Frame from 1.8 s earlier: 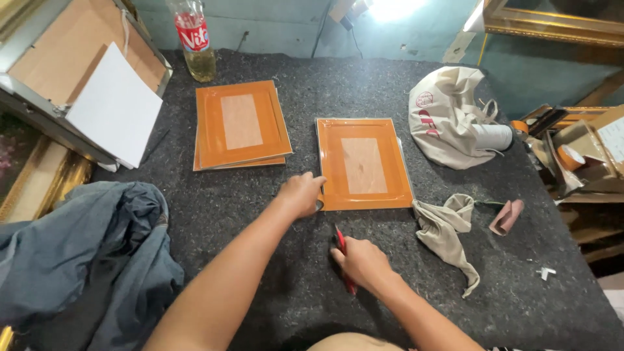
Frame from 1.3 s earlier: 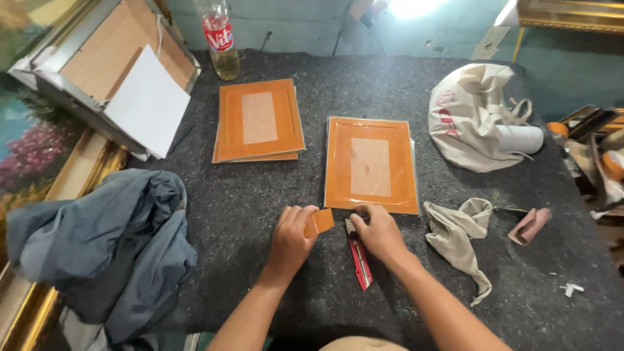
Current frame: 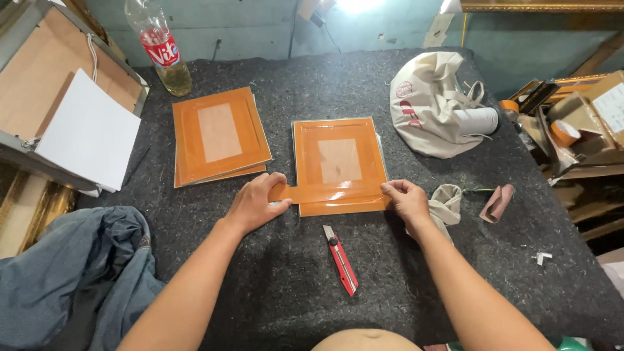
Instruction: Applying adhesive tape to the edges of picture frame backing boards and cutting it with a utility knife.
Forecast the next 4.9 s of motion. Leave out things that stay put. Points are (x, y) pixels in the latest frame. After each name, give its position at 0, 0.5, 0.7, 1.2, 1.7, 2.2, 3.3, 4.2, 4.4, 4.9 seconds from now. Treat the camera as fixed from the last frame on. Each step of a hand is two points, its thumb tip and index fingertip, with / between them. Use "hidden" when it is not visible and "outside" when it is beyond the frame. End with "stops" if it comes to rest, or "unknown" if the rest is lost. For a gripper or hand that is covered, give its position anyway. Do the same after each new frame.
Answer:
orange-brown tape roll: (279, 194) (280, 193) (280, 193) (282, 193) (284, 194) (289, 196) (304, 184) (270, 182) stops
left hand: (290, 205)/(285, 185) (293, 202)/(287, 186) (293, 202)/(286, 187) (296, 202)/(286, 189) (297, 203)/(287, 189) (298, 203)/(289, 188) (315, 202)/(314, 177) (283, 200)/(277, 174) stops
right hand: (380, 187)/(385, 186) (381, 190)/(385, 191) (381, 190)/(385, 190) (380, 190)/(402, 179) (380, 181)/(399, 173) (407, 221)/(408, 203) (389, 192)/(382, 178) (386, 197)/(377, 169) (385, 198)/(384, 193) (384, 195)/(386, 190)

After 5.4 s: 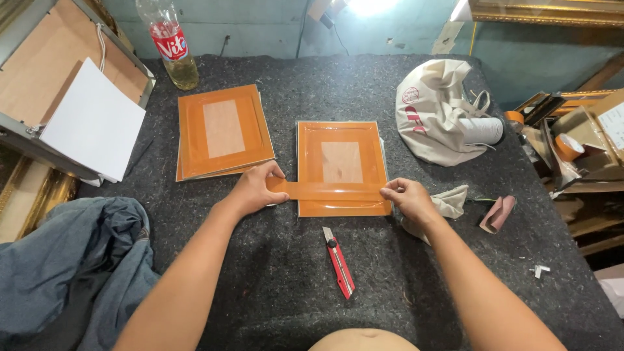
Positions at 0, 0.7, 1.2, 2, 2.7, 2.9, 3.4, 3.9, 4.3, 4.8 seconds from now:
orange-brown tape roll: (276, 187) (281, 190) (282, 191) (292, 193) (292, 191) (294, 193) stops
beige cloth rag: (444, 208) (444, 208) (444, 208) (434, 198) (352, 195) (379, 184) (337, 172) (341, 186) (410, 204) (401, 219)
left hand: (286, 199)/(283, 178) (290, 203)/(286, 185) (290, 205)/(287, 187) (298, 204)/(293, 188) (300, 205)/(294, 187) (300, 204)/(294, 188) (299, 206)/(294, 188) stops
right hand: (382, 191)/(385, 190) (380, 197)/(397, 175) (379, 196)/(402, 172) (399, 214)/(401, 198) (316, 207)/(309, 204) (340, 200)/(336, 193) (308, 198)/(303, 200) (316, 196)/(301, 185) (383, 206)/(373, 197) (364, 218)/(350, 214)

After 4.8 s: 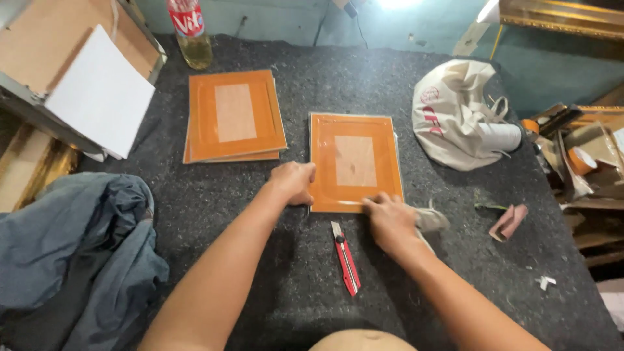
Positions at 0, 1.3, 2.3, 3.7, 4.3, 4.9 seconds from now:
orange-brown tape roll: (308, 187) (307, 186) (313, 186) (311, 187) (295, 216) (381, 237)
red utility knife: (345, 259) (345, 259) (325, 196) (319, 226) (429, 228) (459, 221)
beige cloth rag: (425, 220) (379, 215) (478, 219) stops
left hand: (312, 202)/(311, 181) (309, 202)/(311, 181) (309, 200)/(308, 180) (306, 201)/(307, 181) (295, 234)/(296, 217) (442, 242)/(414, 219)
right hand: (377, 216)/(362, 211) (337, 223)/(314, 210) (315, 202)/(329, 209) (305, 230)/(315, 242) (426, 213)/(424, 222) (424, 244)/(399, 215)

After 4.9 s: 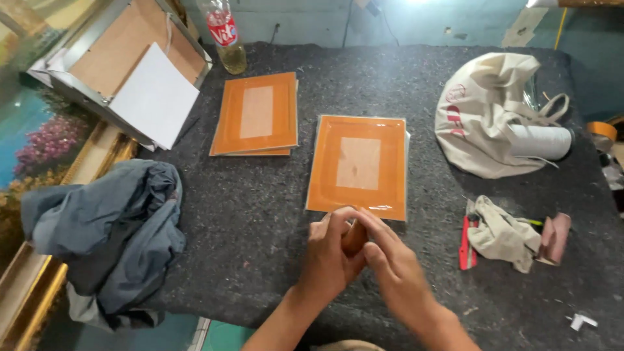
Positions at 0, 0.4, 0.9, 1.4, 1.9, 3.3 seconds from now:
orange-brown tape roll: (353, 237) (385, 257) (234, 213) (234, 221) stops
backing board with orange taped edges: (359, 164) (359, 164) (359, 164) (352, 164) (351, 200) (393, 224)
left hand: (378, 243)/(360, 219) (408, 290)/(409, 253) (248, 226)/(233, 205) (314, 214)/(296, 196) (312, 228)/(323, 233) (387, 203)/(373, 227)
right hand: (368, 244)/(356, 215) (413, 212)/(369, 234) (441, 223)/(430, 217) (391, 208)/(400, 210) (349, 267)/(356, 270) (563, 201)/(539, 197)

